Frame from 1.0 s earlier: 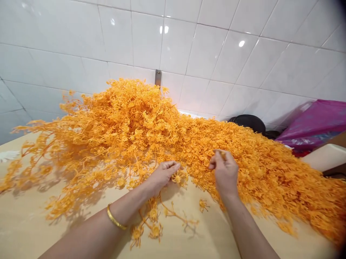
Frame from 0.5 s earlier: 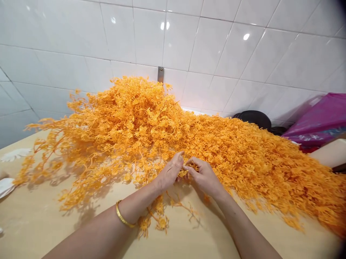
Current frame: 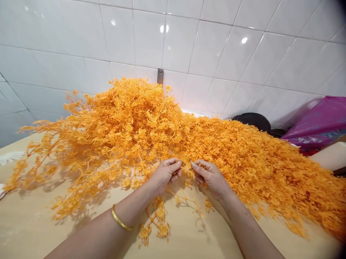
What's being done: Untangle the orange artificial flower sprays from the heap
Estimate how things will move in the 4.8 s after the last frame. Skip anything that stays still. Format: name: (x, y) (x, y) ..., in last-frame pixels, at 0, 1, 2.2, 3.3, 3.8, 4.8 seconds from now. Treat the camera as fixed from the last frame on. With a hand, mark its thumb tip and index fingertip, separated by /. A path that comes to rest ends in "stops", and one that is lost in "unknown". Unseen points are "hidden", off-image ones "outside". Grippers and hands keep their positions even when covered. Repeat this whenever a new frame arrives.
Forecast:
left hand: (185, 163)/(181, 169) (194, 180)/(190, 179) (193, 180)/(187, 181) (191, 183)/(186, 184) (190, 171)/(183, 178) (183, 164)/(177, 172)
right hand: (192, 164)/(195, 173) (190, 168)/(193, 175) (199, 158)/(197, 153) (184, 175)/(179, 169) (193, 163)/(191, 167) (193, 171)/(189, 159)

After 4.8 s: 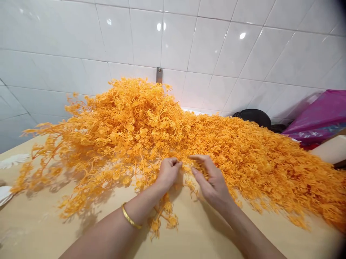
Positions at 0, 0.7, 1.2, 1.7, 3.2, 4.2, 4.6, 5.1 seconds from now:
orange artificial flower spray: (170, 183) (170, 186) (174, 182) (195, 198) (256, 175) (169, 181) (174, 172) (176, 175)
left hand: (185, 162)/(179, 169) (199, 153)/(196, 155) (148, 163)/(148, 159) (146, 156)/(142, 154) (227, 239)/(216, 211) (175, 178)/(172, 177) (182, 161)/(178, 165) (174, 157)/(179, 162)
right hand: (196, 168)/(191, 157) (176, 179)/(175, 183) (191, 175)/(190, 186) (264, 206)/(249, 202) outside (181, 177)/(178, 171) (204, 149)/(196, 150) (199, 150)/(206, 159)

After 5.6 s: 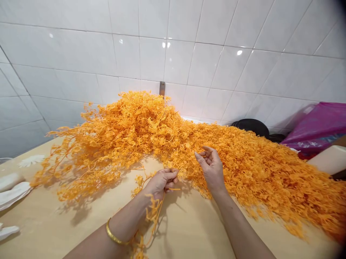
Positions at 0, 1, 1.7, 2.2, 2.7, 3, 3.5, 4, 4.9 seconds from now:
orange artificial flower spray: (170, 180) (173, 177) (168, 177) (170, 182) (170, 182) (164, 186) (165, 188) (164, 189) (168, 185)
left hand: (180, 174)/(178, 173) (177, 166)/(173, 177) (165, 166)/(165, 170) (160, 158)/(175, 169) (176, 170)/(173, 172) (175, 169)/(171, 172) (180, 173)/(179, 177) (184, 177)/(182, 181) (180, 175)/(177, 176)
right hand: (198, 154)/(202, 149) (195, 158)/(193, 159) unknown

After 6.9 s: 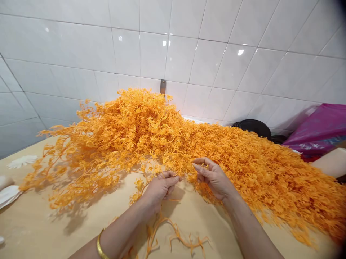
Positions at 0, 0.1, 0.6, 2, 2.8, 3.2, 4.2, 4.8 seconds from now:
orange artificial flower spray: (167, 187) (166, 187) (168, 187) (166, 189) (165, 191) (165, 191) (163, 194) (162, 197)
left hand: (182, 177)/(176, 179) (183, 178)/(178, 180) (185, 181)/(179, 182) (181, 177)/(178, 180) (182, 185)/(180, 188) (184, 183)/(180, 188) (184, 193)/(181, 195) (182, 196)/(181, 198)
right hand: (196, 166)/(195, 163) (190, 168)/(189, 162) (190, 165)/(192, 173) (199, 161)/(198, 157) (220, 154)/(220, 156) (199, 161)/(200, 155) unknown

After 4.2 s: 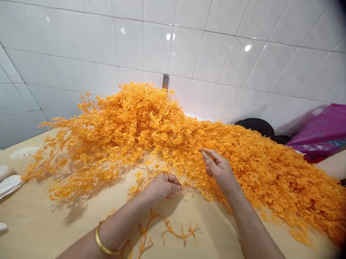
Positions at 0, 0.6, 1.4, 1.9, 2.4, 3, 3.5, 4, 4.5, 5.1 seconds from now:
orange artificial flower spray: (162, 189) (161, 192) (161, 197) (159, 197) (159, 197) (160, 195) (159, 196) (157, 202) (170, 181) (170, 161)
left hand: (184, 189)/(181, 191) (181, 192)/(180, 194) (179, 197)/(180, 199) (180, 181)/(178, 193) (178, 185)/(178, 194) (179, 180)/(176, 191) (179, 182)/(173, 190) (186, 186)/(182, 190) (166, 148)/(171, 153) (175, 134)/(175, 133)

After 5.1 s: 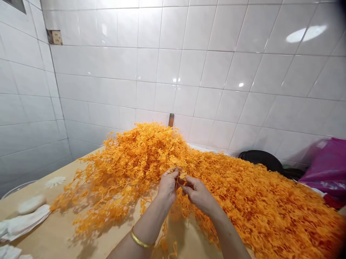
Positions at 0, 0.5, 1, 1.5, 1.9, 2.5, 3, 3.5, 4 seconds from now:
orange artificial flower spray: (176, 198) (187, 200) (190, 202) (185, 205) (188, 205) (193, 210) (193, 208) (189, 210) (188, 203)
left hand: (180, 170)/(179, 169) (194, 171)/(190, 170) (190, 168)/(192, 171) (195, 173)/(196, 178) (201, 176)/(197, 181) (210, 184)/(211, 193) (210, 181)/(209, 191) (208, 192)/(205, 201) (201, 177)/(201, 181)
right hand: (184, 185)/(180, 188) (192, 170)/(193, 176) (198, 167)/(198, 174) (207, 167)/(210, 171) (197, 169)/(200, 179) (219, 165)/(215, 167) (208, 165)/(211, 174) (214, 169)/(212, 170) (210, 169)/(213, 179)

